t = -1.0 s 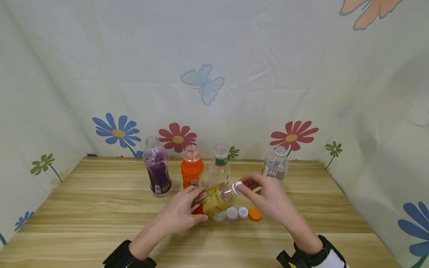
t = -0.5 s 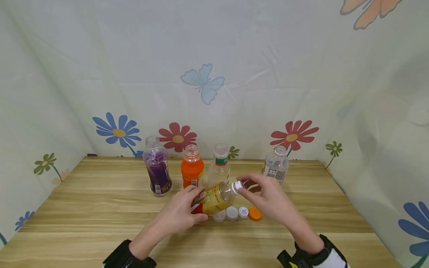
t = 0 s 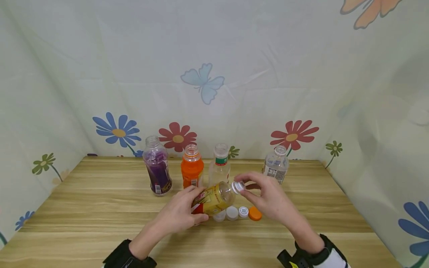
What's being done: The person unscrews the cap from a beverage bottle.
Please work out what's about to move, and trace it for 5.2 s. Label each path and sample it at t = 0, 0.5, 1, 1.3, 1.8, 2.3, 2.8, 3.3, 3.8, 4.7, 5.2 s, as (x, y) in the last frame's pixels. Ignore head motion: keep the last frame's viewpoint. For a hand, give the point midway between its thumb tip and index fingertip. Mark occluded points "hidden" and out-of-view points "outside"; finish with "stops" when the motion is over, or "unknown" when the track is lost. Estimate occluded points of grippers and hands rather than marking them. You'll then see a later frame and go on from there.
white bottle cap: (239, 186) (239, 185) (239, 187) (239, 187) (243, 184) (254, 187) (259, 202) (265, 212) hidden hidden hidden
left hand: (211, 200) (212, 201) (211, 201) (211, 201) (211, 201) (211, 198) (211, 196) (211, 196) (210, 194) (214, 195) (220, 199)
right hand: (240, 185) (239, 181) (241, 184) (241, 185) (245, 183) (253, 187) (260, 201) (265, 207) (269, 208) (243, 190) (227, 187)

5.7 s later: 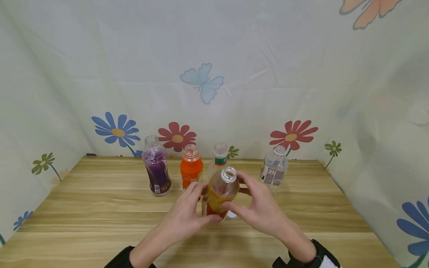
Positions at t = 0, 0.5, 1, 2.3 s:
yellow and red labeled bottle: (220, 194) (239, 180) (244, 177) (245, 178)
right hand: (228, 186) (245, 172) (249, 168) (250, 167)

